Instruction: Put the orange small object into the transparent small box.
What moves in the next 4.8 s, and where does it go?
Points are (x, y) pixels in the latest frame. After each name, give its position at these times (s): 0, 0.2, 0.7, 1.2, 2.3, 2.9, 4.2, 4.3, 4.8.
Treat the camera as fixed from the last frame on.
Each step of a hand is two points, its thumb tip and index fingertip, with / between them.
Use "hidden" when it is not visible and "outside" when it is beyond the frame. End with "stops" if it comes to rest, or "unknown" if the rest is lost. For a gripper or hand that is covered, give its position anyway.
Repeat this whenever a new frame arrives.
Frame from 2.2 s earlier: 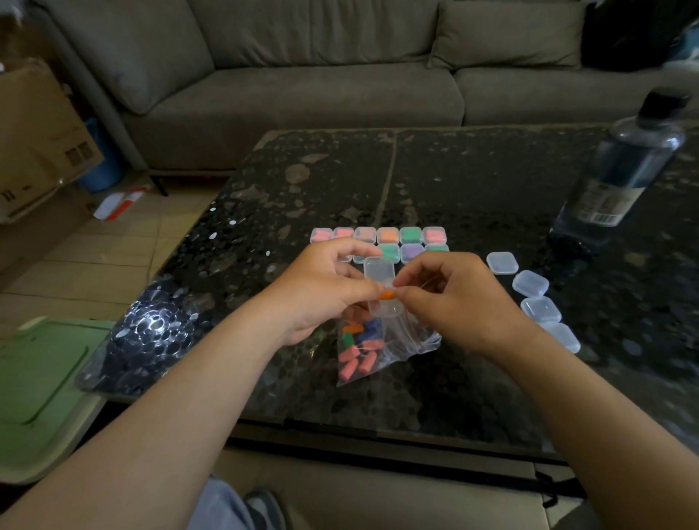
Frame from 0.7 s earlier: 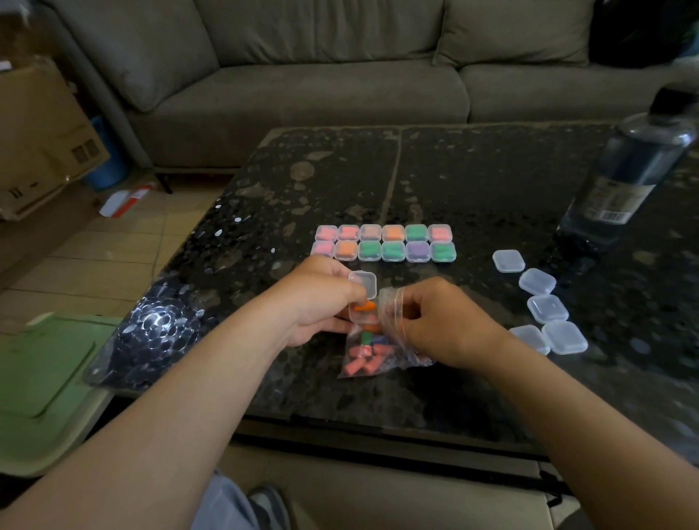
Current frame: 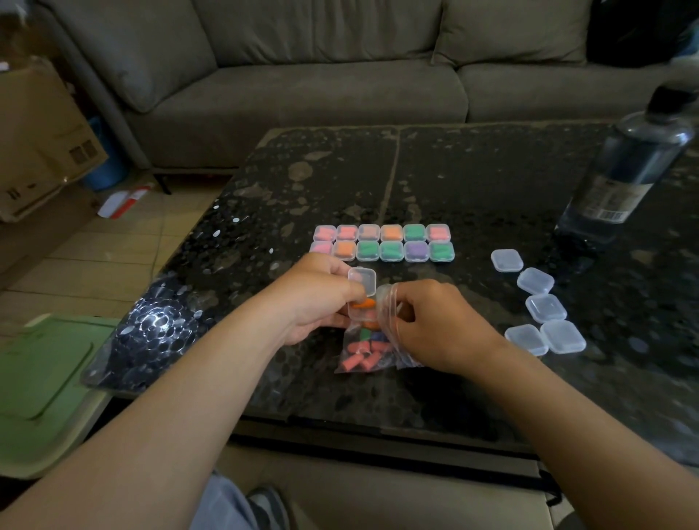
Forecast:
small clear hinged box: (363, 295) (361, 294) (359, 293) (349, 291) (385, 265) (380, 256) (399, 267) (399, 267) (390, 267)
clear zip bag of earplugs: (376, 337) (376, 334) (379, 328) (381, 321) (385, 327) stops
orange earplug: (365, 303) (364, 302) (360, 302) (351, 299) hidden hidden hidden hidden hidden
orange earplug: (370, 325) (370, 325) (384, 316) (406, 306) (395, 278) (388, 270) (401, 273) (401, 273) (390, 269)
left hand: (361, 300)/(368, 288) (361, 297)/(367, 286) (358, 297)/(363, 286) (348, 295)/(353, 283) (389, 270)/(391, 253) (379, 259)/(382, 239) (389, 273)/(398, 260) (390, 273)/(399, 260) (381, 261)/(388, 254)
right hand: (386, 314)/(394, 326) (386, 313)/(390, 322) (394, 306)/(394, 309) (412, 303)/(406, 304) (402, 280)/(393, 274) (401, 272)/(386, 249) (401, 263)/(398, 256) (401, 265)/(399, 257) (393, 268)/(388, 255)

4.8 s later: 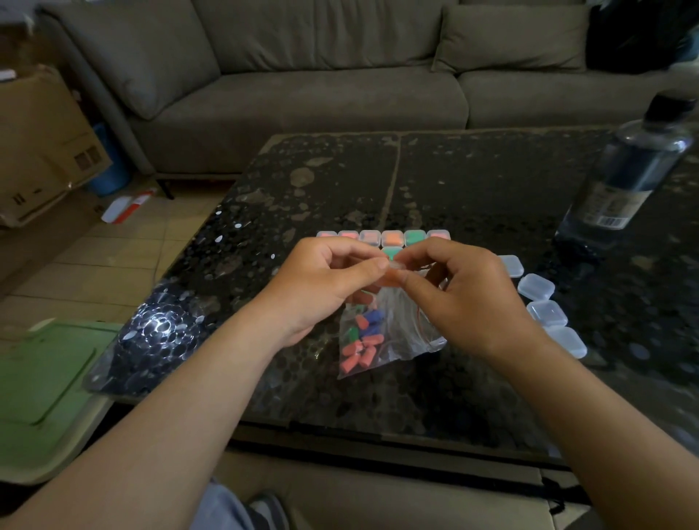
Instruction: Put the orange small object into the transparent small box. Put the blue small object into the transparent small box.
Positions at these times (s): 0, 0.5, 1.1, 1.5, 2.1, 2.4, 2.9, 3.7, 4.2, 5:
small clear hinged box: (391, 273) (332, 265) (318, 275) stops
orange earplug: (391, 276) (363, 276) (335, 275) (319, 275) stops
left hand: (382, 268)/(389, 260) (334, 268)/(329, 256) (316, 280)/(317, 270) (319, 282)/(312, 261) (318, 282)/(310, 269) (318, 282)/(309, 267) (320, 273)/(312, 260) (486, 325)/(480, 314) (532, 359)/(522, 331) (521, 352)/(517, 346)
right hand: (394, 275)/(389, 262) (361, 271)/(346, 261) (336, 303)/(312, 275) (336, 307)/(315, 278) (328, 307)/(318, 271) (327, 308)/(319, 275) (333, 303)/(329, 287) (486, 301)/(472, 298) (524, 324)/(515, 304) (526, 314)/(515, 303)

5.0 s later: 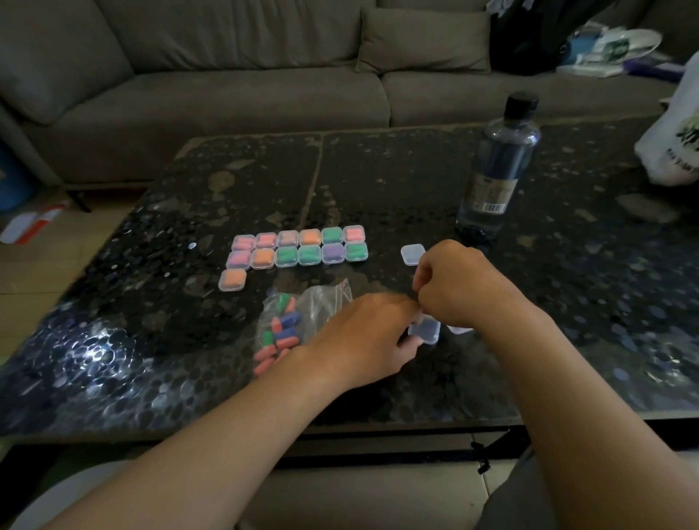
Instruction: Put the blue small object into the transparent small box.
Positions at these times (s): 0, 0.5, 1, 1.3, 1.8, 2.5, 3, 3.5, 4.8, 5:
small clear hinged box: (425, 329) (367, 277) (348, 274) (335, 272) (331, 273) (307, 273) (262, 294) (264, 309) (279, 314) (278, 314)
clear zip bag of earplugs: (295, 321) (295, 321) (295, 321) (295, 321) (295, 321) (295, 321) (295, 321) (291, 335) (288, 341) (289, 341)
left hand: (420, 331)/(419, 327) (367, 290)/(371, 264) (346, 276)/(349, 266) (334, 276)/(340, 264) (313, 250)/(325, 254) (304, 277)/(302, 256) (256, 295)/(262, 274) (261, 303)/(266, 296) (275, 307)/(276, 282) (278, 305)/(276, 281)
right hand: (424, 296)/(415, 287) (377, 259)/(368, 280) (351, 280)/(344, 265) (329, 282)/(329, 263) (341, 296)/(322, 262) (310, 294)/(301, 270) (343, 300)/(339, 291) (314, 319)/(310, 332) (304, 312)/(305, 327) (304, 311)/(303, 322)

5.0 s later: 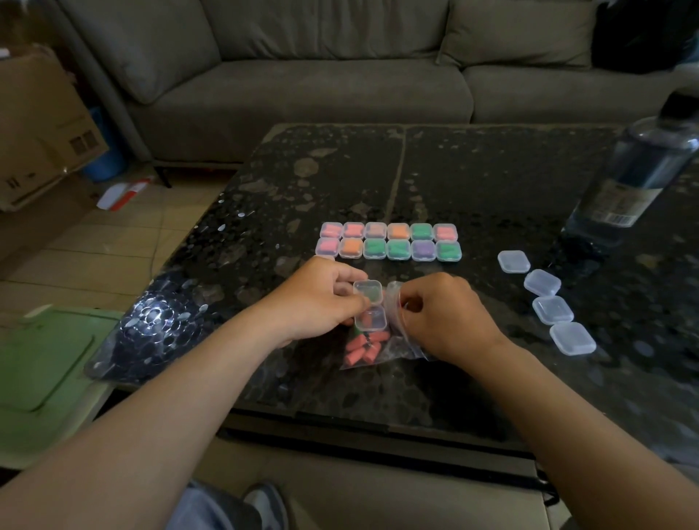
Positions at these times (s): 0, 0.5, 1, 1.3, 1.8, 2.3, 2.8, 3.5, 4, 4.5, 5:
small clear hinged box: (369, 306) (369, 307) (368, 303) (371, 282) (376, 278) (394, 268) (391, 273) (374, 280) (362, 295) stops
clear zip bag of earplugs: (384, 335) (390, 329) (396, 326) (397, 319) (400, 312) (399, 326) (399, 326) (399, 326) (392, 332) stops
blue earplug: hidden hidden hidden (417, 277) (424, 267) (412, 268) (397, 281) (378, 287) (367, 301) stops
left hand: (373, 298)/(367, 272) (371, 299)/(367, 272) (367, 298)/(366, 266) (368, 278)/(369, 250) (374, 270)/(372, 243) (387, 262)/(386, 231) (389, 268)/(384, 235) (367, 284)/(372, 249) (363, 306)/(367, 272) (367, 312)/(370, 276) (365, 316)/(369, 279)
right hand: (396, 307)/(397, 318) (412, 306)/(410, 307) (420, 292)/(425, 291) (424, 273)/(426, 278) (436, 260)/(431, 270) (431, 260)/(422, 278) (406, 274)/(406, 278) (428, 294)/(419, 288) (406, 314)/(397, 324) (398, 311)/(397, 326) (402, 308)/(407, 333)

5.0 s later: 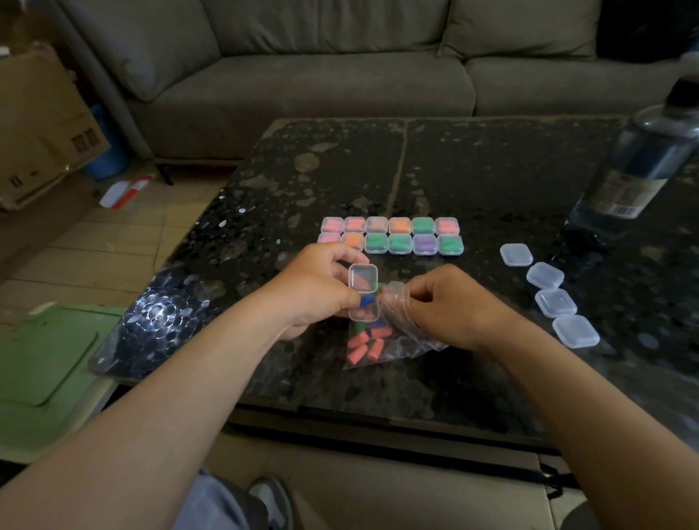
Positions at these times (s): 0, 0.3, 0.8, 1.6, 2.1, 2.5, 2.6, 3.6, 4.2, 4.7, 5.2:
small clear hinged box: (364, 293) (364, 293) (367, 295) (365, 295) (362, 296) (379, 289) (379, 290) (384, 282) (368, 257) (375, 261) (377, 258)
blue earplug: (367, 299) (367, 299) (369, 300) (368, 302) (366, 301) (382, 295) (383, 296) (387, 288) (375, 260) (387, 261) (390, 263)
blue earplug: hidden hidden hidden (391, 311) hidden hidden hidden (431, 247) (401, 272) stops
left hand: (367, 311)/(370, 273) (360, 312)/(369, 273) (364, 312)/(373, 273) (363, 309)/(372, 274) (363, 304)/(370, 268) (378, 299)/(383, 266) (382, 301)/(384, 266) (383, 290)/(385, 255) (375, 263)/(373, 239) (385, 270)/(388, 251) (383, 267)/(380, 241)
right hand: (404, 303)/(408, 327) (404, 308)/(404, 330) (385, 317)/(389, 323) (419, 306)/(406, 312) (422, 309)/(419, 312) (415, 312)/(406, 308) (416, 314)/(399, 304) (432, 253)/(422, 239) (403, 261)/(400, 257) (403, 259)/(397, 254) (406, 270)/(406, 268)

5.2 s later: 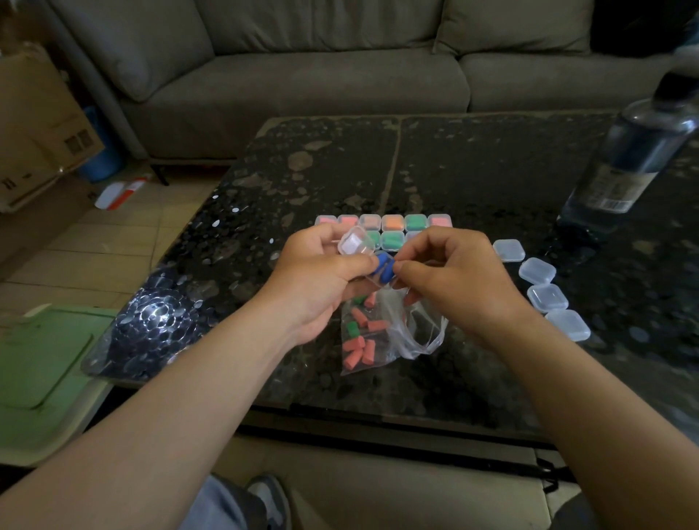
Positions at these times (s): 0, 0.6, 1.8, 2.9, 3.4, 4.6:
small clear hinged box: (368, 256) (384, 256) (387, 261) (346, 250) (348, 263) (339, 259)
blue earplug: (381, 260) (387, 262) (389, 255) (346, 248) (348, 260) (339, 255)
blue earplug: (387, 272) (385, 275) (388, 268) (346, 253) (348, 267) (339, 262)
left hand: (374, 264)/(371, 238) (379, 264)/(381, 243) (379, 254)/(387, 252) (340, 261)/(339, 226) (314, 256)/(316, 251) (314, 265)/(316, 257)
right hand: (397, 267)/(397, 265) (398, 273)/(391, 251) (398, 252)/(391, 253) (352, 256)/(348, 238) (353, 267)/(351, 249) (357, 259)/(344, 250)

